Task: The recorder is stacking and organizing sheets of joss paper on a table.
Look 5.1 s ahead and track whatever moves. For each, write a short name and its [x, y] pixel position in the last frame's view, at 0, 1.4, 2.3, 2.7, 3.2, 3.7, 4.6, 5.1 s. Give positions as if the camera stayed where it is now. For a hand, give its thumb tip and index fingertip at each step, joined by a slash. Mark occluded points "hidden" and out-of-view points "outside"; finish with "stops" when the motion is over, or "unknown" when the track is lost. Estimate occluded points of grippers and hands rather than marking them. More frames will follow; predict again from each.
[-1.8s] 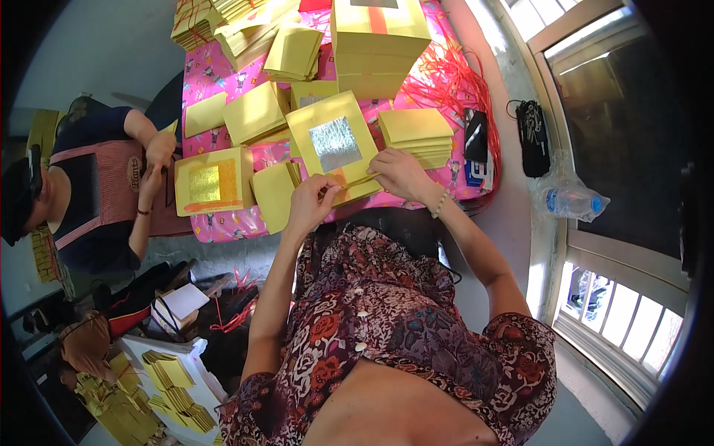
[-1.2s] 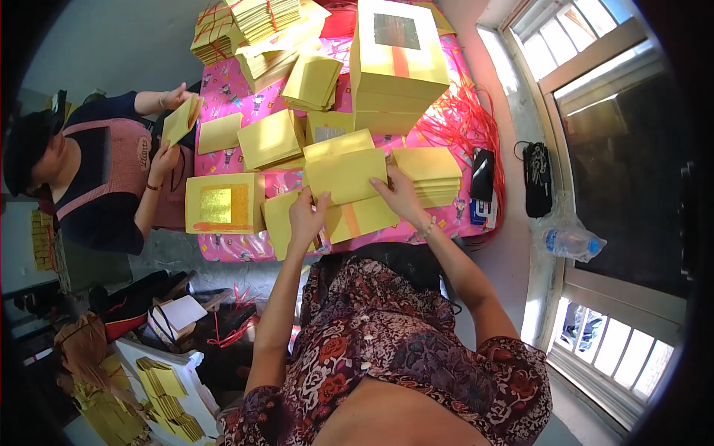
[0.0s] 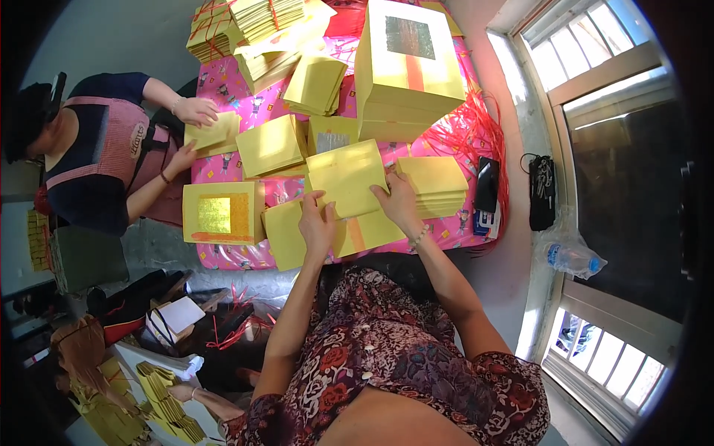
yellow joss paper sheet with silver foil: [349, 186] [347, 181] [346, 183] [347, 183] [346, 178] [398, 162] [423, 174] [417, 178]
stack of folded yellow joss paper: [433, 184] [433, 184] [433, 184] [433, 184] [433, 184] [433, 184] [427, 187] [418, 190]
left hand: [331, 203]/[320, 194] [352, 207]/[341, 193] [329, 210]/[321, 195] [329, 210]/[322, 196] [318, 194]/[316, 193] [374, 182]/[371, 166] [402, 193]/[400, 178] [406, 194]/[392, 177]
right hand: [373, 189]/[385, 184] [368, 196]/[376, 189] [361, 205]/[369, 199] [353, 209]/[367, 195] [361, 208]/[364, 191] [431, 178]/[442, 159] [445, 186]/[453, 180] [434, 197]/[431, 207]

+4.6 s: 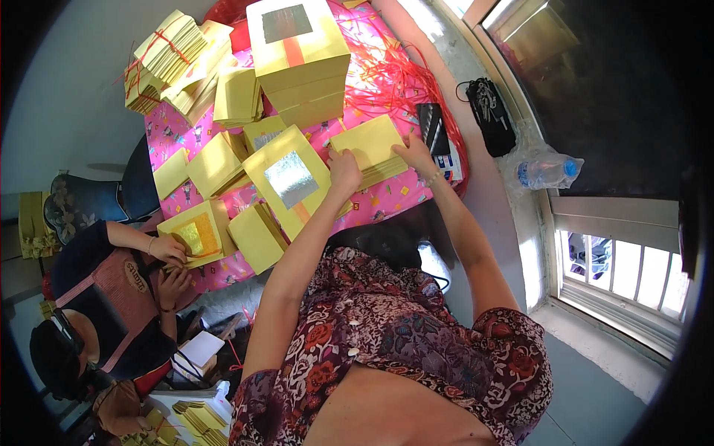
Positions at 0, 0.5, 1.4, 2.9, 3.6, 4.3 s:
stack of folded yellow joss paper: [370, 153] [364, 159] [377, 142] [296, 178] [291, 180] [283, 180]
left hand: [351, 168]/[345, 154] [358, 167]/[341, 155] [367, 150]/[333, 128] [285, 189]/[277, 181] [288, 190]/[272, 182] [226, 181]/[244, 184]
right hand: [393, 145]/[400, 138] [387, 160]/[389, 171] [403, 146]/[392, 148] [330, 174]/[334, 169] [332, 161]/[339, 140] [311, 189]/[306, 178]

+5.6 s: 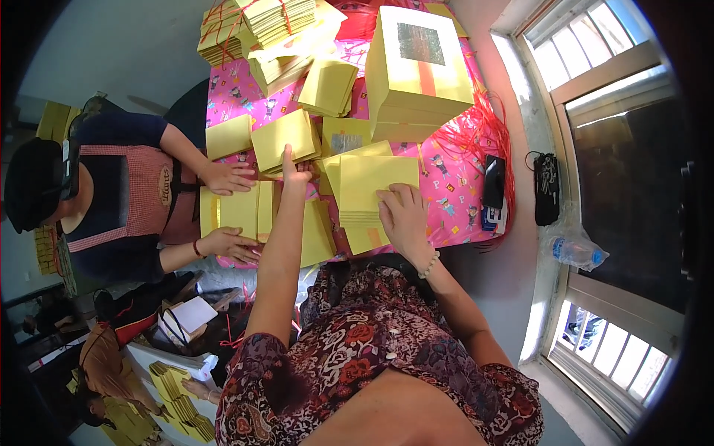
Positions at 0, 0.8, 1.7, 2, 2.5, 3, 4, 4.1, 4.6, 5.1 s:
stack of folded yellow joss paper: hidden [381, 190] [394, 224] [394, 224] [394, 224] [394, 224] [394, 224] [390, 218] [376, 213] [376, 217]
second stack of folded yellow joss paper: [286, 142] [295, 138] [374, 166] [382, 165] [386, 170] [379, 172] [385, 166] [387, 164] [379, 165] [380, 169]
left hand: [285, 142]/[293, 150] [278, 148]/[295, 142] [379, 174]/[373, 167] [385, 188]/[372, 179] [382, 192]/[373, 188] [373, 189]/[368, 189] [359, 212]/[361, 209] [359, 204]/[361, 202] [333, 165]/[349, 162] [326, 173]/[332, 170]

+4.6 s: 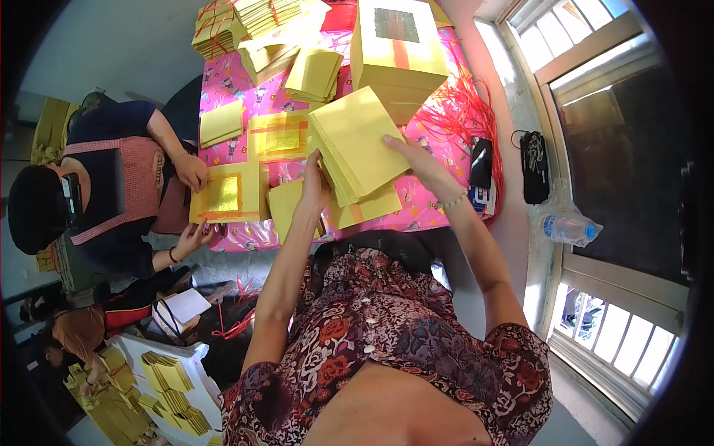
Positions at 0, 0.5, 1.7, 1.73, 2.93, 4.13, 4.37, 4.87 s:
stack of folded yellow joss paper: [351, 184] [354, 191] hidden hidden hidden [367, 200] stops
left hand: [316, 146]/[333, 144] [309, 155]/[317, 153] [318, 152]/[342, 144] [318, 152]/[341, 145] [315, 140]/[340, 131] [292, 132]/[303, 121] [299, 91]/[317, 99] [340, 111]/[348, 119]
right hand: [382, 139]/[377, 141] [382, 145]/[372, 148] [376, 157]/[365, 159] [376, 156]/[365, 159] [383, 129]/[367, 138] [421, 138]/[402, 141] [424, 182]/[402, 188] [412, 187]/[371, 180]

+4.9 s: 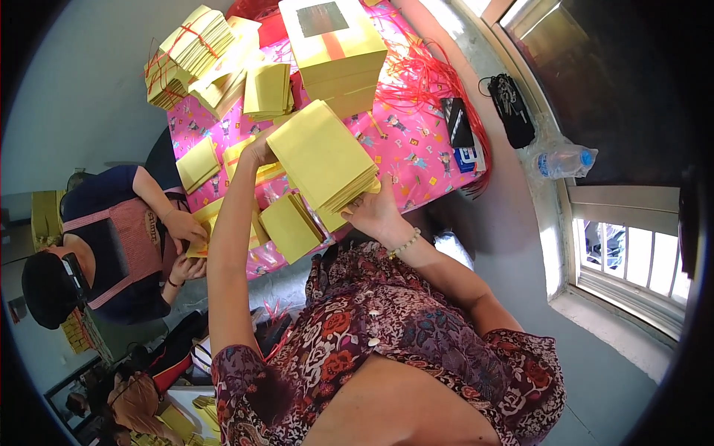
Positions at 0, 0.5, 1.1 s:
left hand: [292, 121]/[305, 124] [288, 120]/[302, 123] [263, 118]/[285, 117]

